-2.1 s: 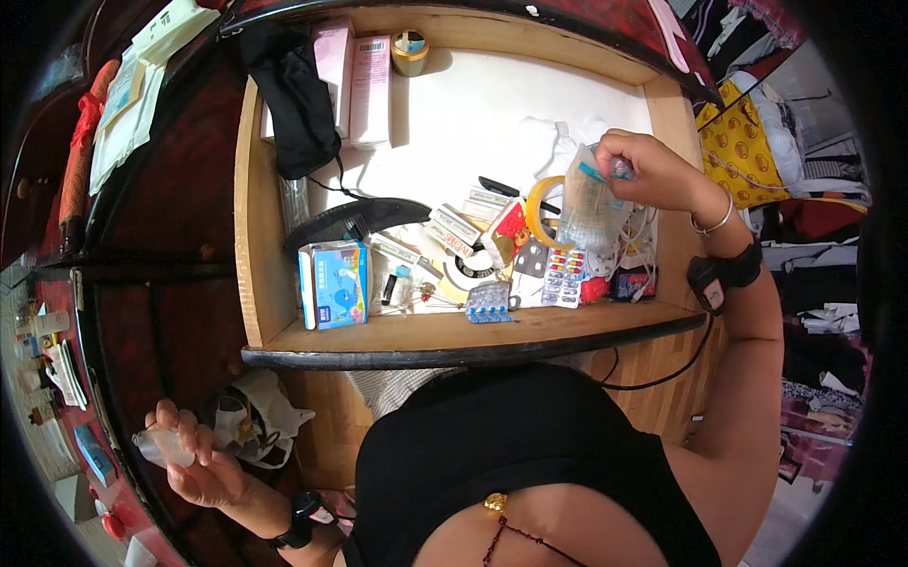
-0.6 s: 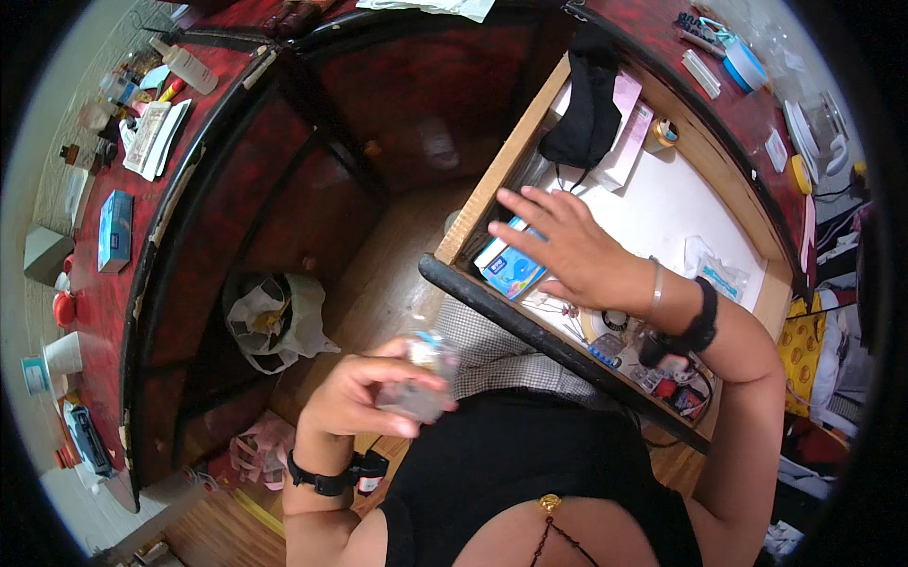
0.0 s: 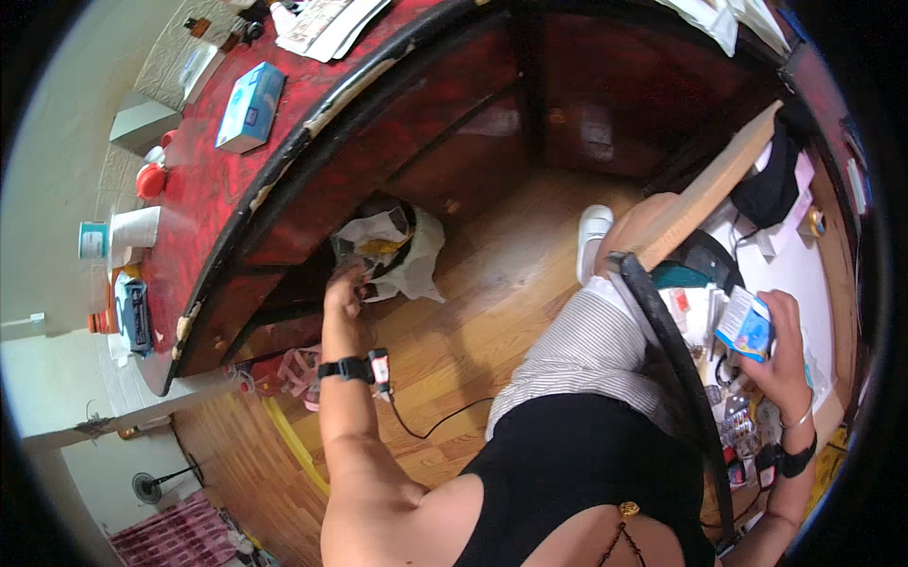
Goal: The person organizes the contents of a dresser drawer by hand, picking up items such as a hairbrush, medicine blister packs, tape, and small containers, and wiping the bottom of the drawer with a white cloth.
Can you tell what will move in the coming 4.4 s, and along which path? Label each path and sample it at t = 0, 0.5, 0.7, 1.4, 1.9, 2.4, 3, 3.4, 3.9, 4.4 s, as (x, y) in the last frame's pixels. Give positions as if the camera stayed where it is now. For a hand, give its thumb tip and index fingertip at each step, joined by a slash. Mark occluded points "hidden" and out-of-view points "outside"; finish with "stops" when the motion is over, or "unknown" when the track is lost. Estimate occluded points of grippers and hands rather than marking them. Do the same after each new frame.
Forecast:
blue whale-print box: (746, 325) (763, 325) (759, 343) (712, 356) stops
teal and black utility knife: (678, 275) (678, 275) (678, 275) (648, 283) (814, 293) (773, 362) (767, 365) (766, 370) (826, 341) (800, 264)
left hand: (359, 267)/(359, 261) (346, 247)/(343, 235) (363, 227)/(361, 226) (527, 221)/(528, 195) (732, 378)/(749, 319) (776, 337)/(780, 319) (771, 362)/(777, 350) (768, 349)/(777, 339) (701, 345)/(711, 324) (675, 289)/(676, 291)
right hand: (753, 354)/(765, 296) (757, 356)/(784, 301) (750, 372)/(781, 318) (657, 284)/(658, 277) (807, 347)/(821, 319) (754, 416)/(754, 356) (762, 387)/(748, 375) (760, 395)/(753, 371) (829, 360)/(820, 339) (794, 274)/(784, 272)

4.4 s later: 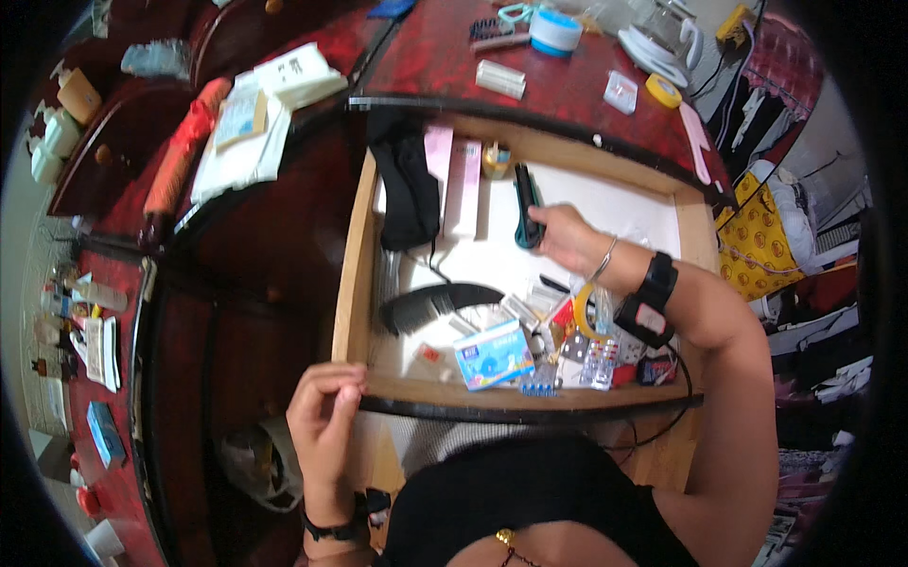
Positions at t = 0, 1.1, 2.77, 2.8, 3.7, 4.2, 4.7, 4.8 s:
clear bag of cotton swabs: (618, 288) (618, 288) (618, 288) (618, 288) (618, 288) (620, 300) (566, 115) (460, 38)
teal and black utility knife: (526, 207) (438, 83) stops
black comb: (440, 302) (426, 315) (600, 122) stops
long gray item in plastic sleeve: (389, 275) (389, 275) (415, 326) (421, 326) (563, 85) (589, 94) stops
left hand: (355, 397)/(362, 395) (353, 396)/(348, 390) (326, 414)/(326, 408) (321, 414)/(325, 408) (464, 397)/(464, 374) (571, 340)/(561, 278) (542, 88)/(546, 104) (433, 21)/(432, 27)
right hand: (530, 219)/(521, 228) (448, 316)/(448, 296) (420, 297)/(410, 300) (424, 294)/(414, 299) (584, 89)/(590, 76) (624, 273)/(617, 258) (705, 244)/(699, 216) (711, 228)/(705, 204)

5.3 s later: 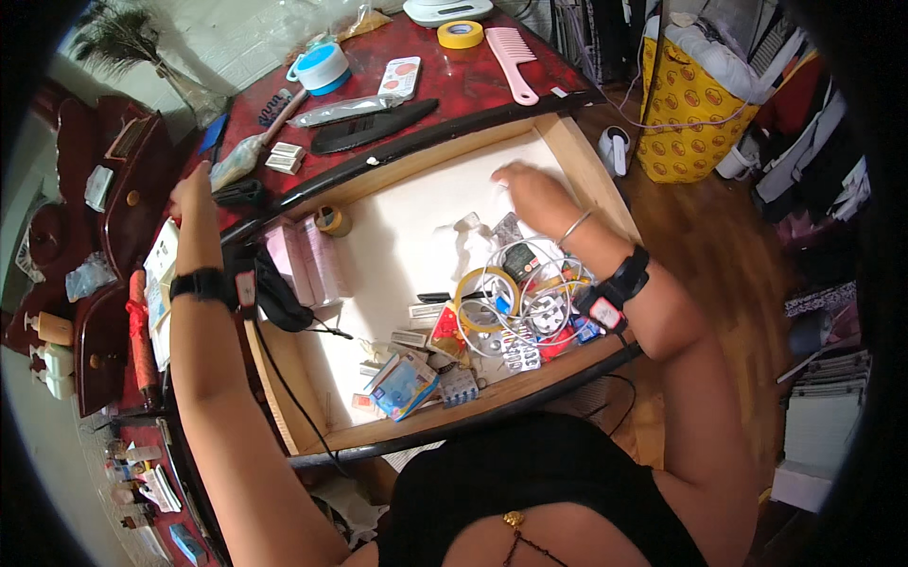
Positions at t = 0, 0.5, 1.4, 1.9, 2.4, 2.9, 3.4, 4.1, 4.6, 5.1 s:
small flat white packet: (502, 181) (518, 179) (473, 177) (466, 82) (482, 79) stops
crumpled white tissue: (467, 227) (467, 227) (463, 267) (373, 302) (388, 320) (367, 333) (387, 328) (381, 325) (377, 326) (376, 331)
white wiping cloth: (475, 249) (471, 255) (417, 228) stops
green and yellow filter box: (521, 261) (521, 261) (521, 261) (521, 261) (514, 243) (405, 270) (427, 267) (440, 80) (446, 87) (446, 87)
left hand: (205, 161)/(183, 179) (462, 269)/(440, 239) (490, 224)/(489, 188) (373, 263)/(382, 284) (404, 286)/(409, 271) (401, 277)/(421, 276) (417, 284)/(428, 286) (385, 285)/(395, 277) stops
right hand: (511, 195)/(499, 180) (526, 179)/(533, 172) (489, 189)/(470, 174) (490, 87)/(490, 83) (532, 235)/(520, 208) (483, 278)/(468, 281) (476, 261)/(464, 239) (483, 103)/(474, 94) (562, 217)/(560, 209) (581, 225)/(570, 217)

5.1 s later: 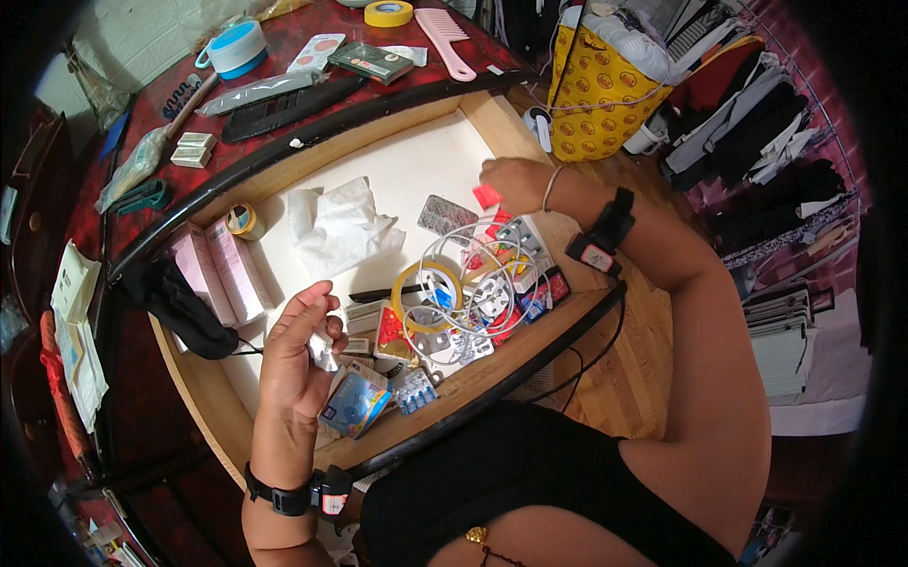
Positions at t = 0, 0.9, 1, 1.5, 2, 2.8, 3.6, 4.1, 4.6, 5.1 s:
crumpled white tissue: (322, 352) (321, 351) (323, 353) (321, 349) (327, 351) (323, 345) (322, 347) (317, 345) (318, 346) (295, 337)
flat red packet: (487, 197) (490, 158) (491, 155) (389, 16) (390, 36) stops
blister pack of red-yellow capsules: (447, 217) (447, 217) (447, 217) (447, 217) (442, 216) hidden (487, 325) (596, 0) outside outside
coiled white cable: (478, 276) (478, 276) (478, 276) (478, 276) (478, 276) (464, 286) (460, 279) (418, 22) (207, 31) (240, 58)
left hand: (317, 299)/(326, 286) (318, 300)/(326, 287) (322, 303)/(327, 289) (317, 296)/(323, 283) (327, 301)/(334, 286) (322, 297)/(332, 279) (320, 296)/(330, 278) (310, 295)/(318, 276) (310, 299)/(315, 281) (279, 288)/(286, 267)
right hand: (506, 203)/(494, 196) (477, 189)/(473, 178) (476, 196)/(482, 179) (375, 43)/(406, 14) (446, 216)/(449, 184) (501, 350)/(502, 334) (499, 342)/(472, 320) outside outside (310, 44)/(265, 34)

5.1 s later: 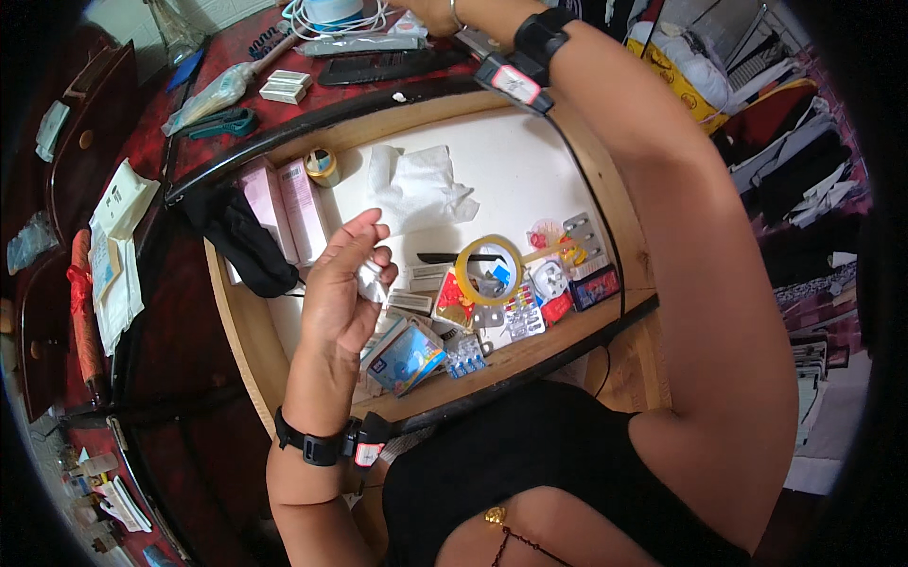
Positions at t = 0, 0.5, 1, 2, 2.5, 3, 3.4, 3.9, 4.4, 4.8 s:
crumpled white tissue: (372, 282) (351, 284) (357, 284) (353, 291) (359, 295) (356, 294) (353, 294) (363, 295) (385, 294) (451, 316)
blister pack of red-yellow capsules: outside (461, 21) stops
large yellowish tape roll: (490, 271) (493, 279) (502, 265) (543, 36) (556, 41) stops
flat wooden stick: hidden hidden hidden (550, 254) (546, 178) (534, 87) (501, 5) (523, 40) stops
tiny clear bag with red item: (538, 238) (538, 238) (538, 238) (538, 238) (538, 238) (538, 238) (538, 238) (538, 238) (519, 220) (484, 269)
left hand: (368, 230)/(375, 213) (341, 225)/(353, 220) (354, 231)/(362, 222) (356, 227)/(368, 226) (356, 233)/(374, 223) (348, 233)/(361, 229) (350, 230)/(364, 224) (364, 230)/(377, 223) (393, 238)/(408, 230) (464, 269)/(484, 261)
right hand: (416, 14)/outside (498, 257)/(490, 253) (497, 242)/(491, 235) (568, 41)/(574, 48) (554, 267)/(543, 248) (590, 114)/(560, 88) (515, 11)/outside (544, 225)/(530, 226) (522, 224)/(521, 219) (500, 255)/(489, 252)

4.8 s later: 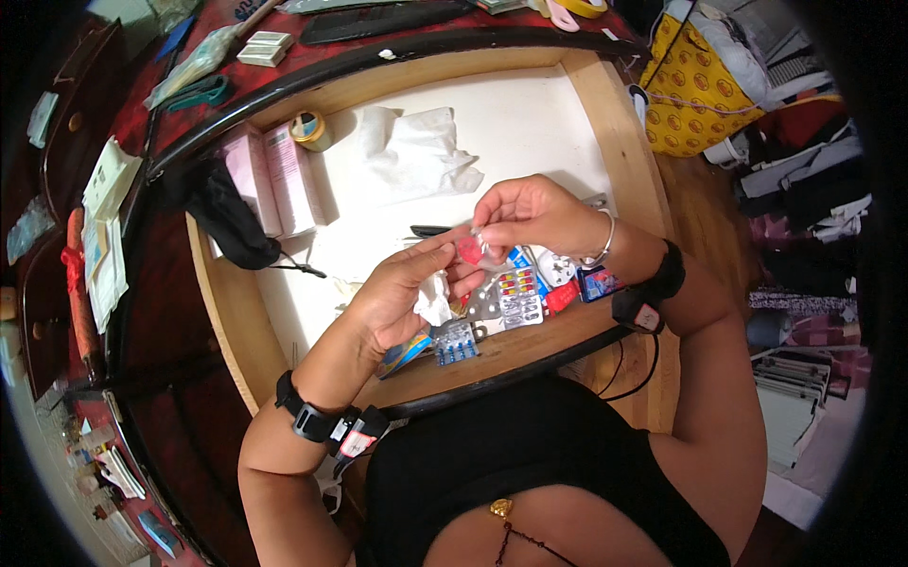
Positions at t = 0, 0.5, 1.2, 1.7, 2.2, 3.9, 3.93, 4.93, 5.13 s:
crumpled white tissue: (433, 299) (428, 305) (429, 306) (321, 250) (319, 235) (295, 240) (295, 243) (301, 254) (299, 257)
tiny clear bag with red item: (472, 249) (466, 238) (470, 242) (313, 203) (306, 200) hidden hidden hidden hidden
black pen: (431, 230) (431, 230) (431, 230) (431, 230) (446, 231) (460, 79) (461, 81) (470, 93) (470, 93)
red cartoon tissue pack: (451, 282) (451, 282) (451, 282) (451, 282) (462, 281) (508, 119) stops
left hand: (449, 249)/(474, 239) (455, 256)/(466, 243) (459, 251)/(470, 245) (294, 188)/(313, 186) (291, 199)/(304, 190) (275, 193)/(280, 180) (271, 192)/(279, 180) (262, 188)/(279, 197) (263, 189)/(279, 197)
right hand: (489, 236)/(478, 230) (486, 223)/(475, 214) (490, 228)/(482, 218) (452, 256)/(440, 234) (488, 279)/(467, 249) (490, 84)/(488, 71) (489, 86)/(486, 76) (532, 221)/(512, 214) (537, 279)/(509, 254)

